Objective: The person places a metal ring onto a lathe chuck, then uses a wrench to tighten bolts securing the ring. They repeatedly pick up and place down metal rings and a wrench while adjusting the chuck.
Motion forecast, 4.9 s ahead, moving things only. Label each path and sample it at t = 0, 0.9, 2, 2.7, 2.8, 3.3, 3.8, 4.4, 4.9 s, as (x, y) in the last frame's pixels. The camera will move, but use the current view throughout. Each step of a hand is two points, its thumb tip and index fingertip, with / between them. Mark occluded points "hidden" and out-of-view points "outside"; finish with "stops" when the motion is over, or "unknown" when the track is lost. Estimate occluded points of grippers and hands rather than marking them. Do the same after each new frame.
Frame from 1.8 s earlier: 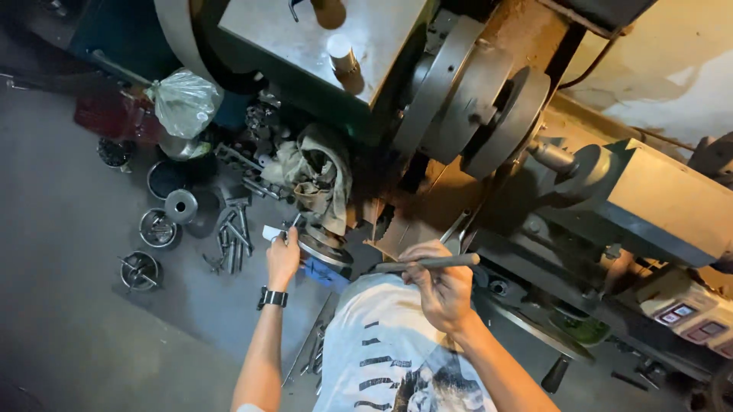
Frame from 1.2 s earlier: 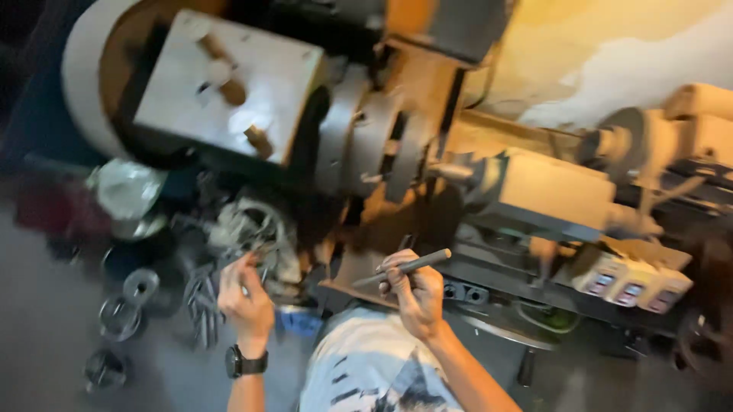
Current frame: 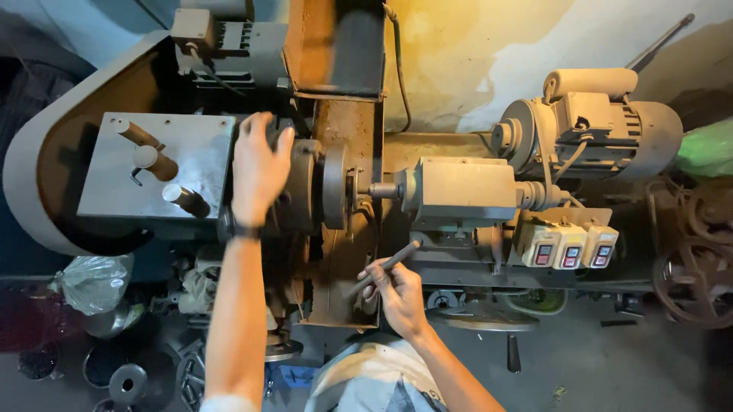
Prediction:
dark metal rod: (383, 268) (309, 301) (372, 274) (366, 284) (363, 288) (357, 289) (314, 304) (334, 289) (370, 272)
round steel lathe chuck: (300, 185) (325, 169) (292, 187) (296, 190) (296, 189) (299, 182) (299, 182) (299, 182) (289, 175)
left hand: (285, 136)/(265, 119) (218, 328)/(217, 345) (286, 138)/(265, 144) (275, 214)/(248, 199) (281, 159)/(257, 139) (276, 273)/(260, 259) (230, 332)/(234, 344) (207, 323)/(209, 320) (279, 126)/(260, 132)
right hand: (375, 269)/(368, 274) (303, 307)/(300, 312) (362, 276)/(355, 282) (359, 282)/(355, 291) (356, 286)/(352, 294) (349, 294)/(346, 299) (304, 315)/(306, 319) (323, 296)/(321, 300) (361, 271)/(355, 278)

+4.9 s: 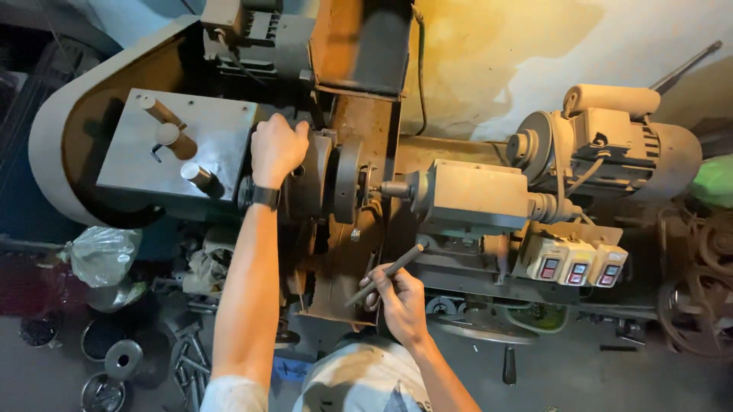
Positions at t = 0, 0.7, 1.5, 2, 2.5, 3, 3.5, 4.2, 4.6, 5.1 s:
dark metal rod: (386, 275) (376, 275) (321, 293) (313, 303) (365, 267) (379, 265) (372, 271) (443, 199) (395, 105) (441, 164)
round steel lathe chuck: (309, 174) (311, 185) (335, 179) (335, 179) (311, 181) (308, 177) (313, 181) (318, 184) (316, 189) (313, 178)
left hand: (304, 125)/(284, 130) (296, 158)/(279, 137) (222, 319)/(219, 328) (230, 325)/(236, 342) (290, 173)/(276, 153) (290, 189)/(268, 172) (290, 185)/(263, 161) (308, 131)/(288, 142) (310, 131)/(291, 138) (300, 146)/(280, 146)
right hand: (377, 273)/(371, 280) (366, 275)/(362, 281) (325, 299)/(323, 303) (317, 310)/(319, 317) (358, 268)/(354, 276) (371, 265)/(366, 271) (365, 271)/(361, 278) (429, 196)/(420, 194) (385, 104)/(383, 105) (426, 157)/(417, 155)

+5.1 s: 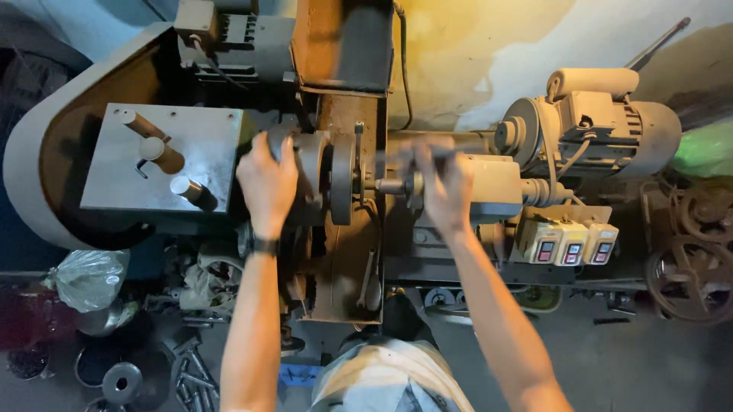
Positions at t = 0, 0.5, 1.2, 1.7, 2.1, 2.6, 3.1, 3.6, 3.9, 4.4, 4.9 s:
dark metal rod: (433, 153) (365, 302) (352, 290) stops
silver wrench: (366, 278) (366, 278) (366, 267) (376, 242) (377, 236) (377, 235) (382, 237) (377, 234) (378, 231) (388, 232) (382, 226)
left hand: (291, 145)/(271, 146) (292, 214)/(267, 198) (306, 125)/(282, 132) (299, 132)/(277, 128) (296, 151)/(276, 143) (292, 159)/(274, 148) (294, 187)/(264, 165) (298, 156)/(279, 145) (298, 157)/(277, 144) (292, 203)/(263, 186) (298, 159)/(276, 145)
right hand: (418, 149)/(409, 148) (364, 297)/(355, 291) (360, 267)/(365, 267) (374, 229)/(375, 219) (372, 217)/(370, 208) (373, 218)/(370, 212) (382, 219)/(379, 211) (373, 218)/(372, 210) (374, 217)/(372, 210) (383, 216)/(382, 209) (371, 214)/(371, 206)

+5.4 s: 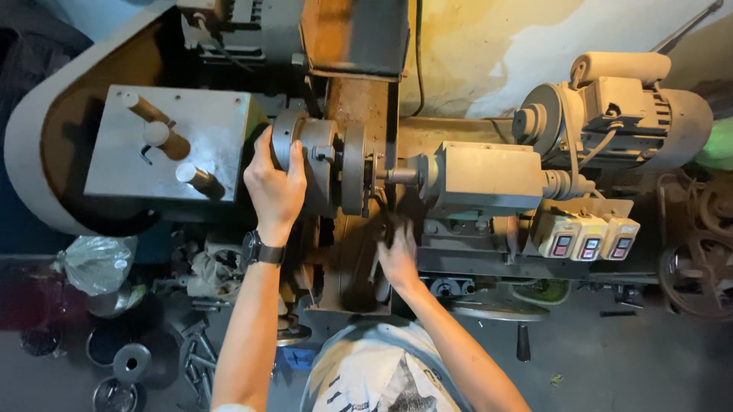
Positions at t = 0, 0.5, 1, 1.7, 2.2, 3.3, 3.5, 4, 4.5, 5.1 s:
dark metal rod: (353, 276) (353, 279) (401, 264) (441, 243) (383, 96) (447, 118) (441, 121) (447, 122) (457, 122) (385, 97)
round steel lathe chuck: (317, 165) (310, 158) (305, 170) (305, 169) (314, 173) (303, 169) (303, 167) (305, 170) stops
left hand: (294, 141)/(272, 125) (299, 108)/(276, 117) (294, 237)/(267, 228) (287, 208)/(253, 194) (304, 117)/(282, 129) (288, 205)/(249, 190) (293, 112)/(266, 102) (292, 234)/(262, 226) (289, 181)/(263, 160) (297, 114)/(279, 127)
right hand: (379, 237)/(385, 222) (362, 286)/(346, 270) (396, 264)/(396, 260) (439, 233)/(428, 240) (367, 87)/(377, 102) (439, 110)/(437, 116) (437, 112)/(436, 118) (442, 114)/(440, 120) (447, 113)/(444, 122) (382, 83)/(385, 98)

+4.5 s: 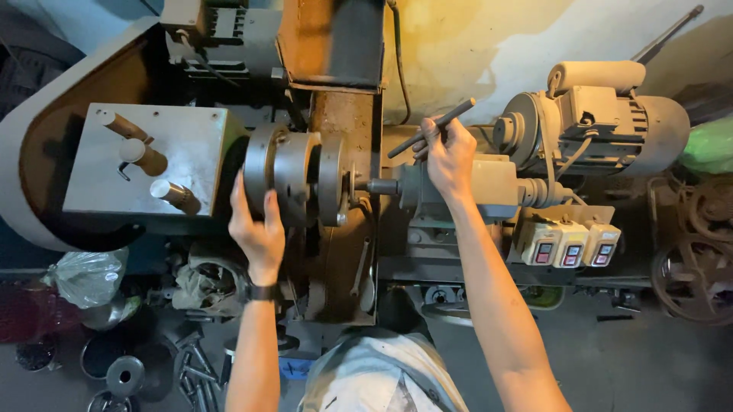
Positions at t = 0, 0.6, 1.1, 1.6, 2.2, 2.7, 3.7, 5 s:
dark metal rod: (432, 127) (365, 107) (367, 101) (450, 116) (450, 119) (385, 253) (307, 336) (445, 140)
round steel lathe chuck: (294, 177) (295, 182) (294, 178) (294, 176) (292, 182) (254, 183) (254, 183) (276, 195)
left hand: (275, 190)/(249, 171) (282, 126)/(265, 139) (280, 124)/(257, 135) (288, 245)/(263, 233) (275, 214)/(246, 201) (205, 338)/(200, 346) (202, 332)/(209, 350) (261, 174)/(235, 154)
right hand: (426, 119)/(425, 127) (363, 93)/(367, 107) (365, 87)/(370, 100) (446, 112)/(443, 112) (443, 113)/(442, 120) (381, 245)/(379, 250) (313, 332)/(307, 335) (440, 130)/(439, 134)

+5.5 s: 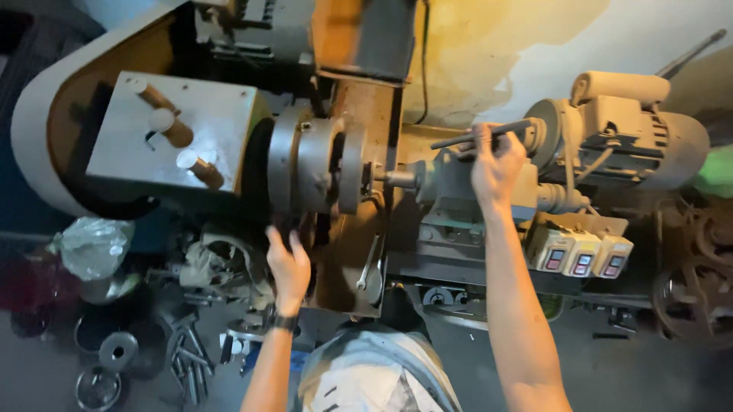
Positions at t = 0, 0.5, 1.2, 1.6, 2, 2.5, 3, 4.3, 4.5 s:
dark metal rod: (481, 134) (353, 284) (335, 303) (497, 119) (482, 119) (480, 121) (485, 119) (492, 93) (488, 105)
round steel lathe chuck: (316, 164) (316, 164) (316, 164) (321, 156) (328, 146) (326, 152) (319, 150) stops
left hand: (292, 234)/(277, 218) (240, 310)/(218, 321) (246, 301)/(243, 320) (314, 124)/(287, 94) (304, 124)/(284, 111) (295, 152)/(274, 132) (297, 183)/(270, 165) (303, 114)/(285, 108) (300, 192)/(276, 177)
right hand: (486, 125)/(480, 127) (351, 282)/(347, 282) (339, 301)/(332, 298) (498, 110)/(489, 115) (479, 110)/(476, 115) (478, 110)/(474, 115) (485, 110)/(481, 113) (488, 83)/(484, 89) (483, 99)/(479, 103)

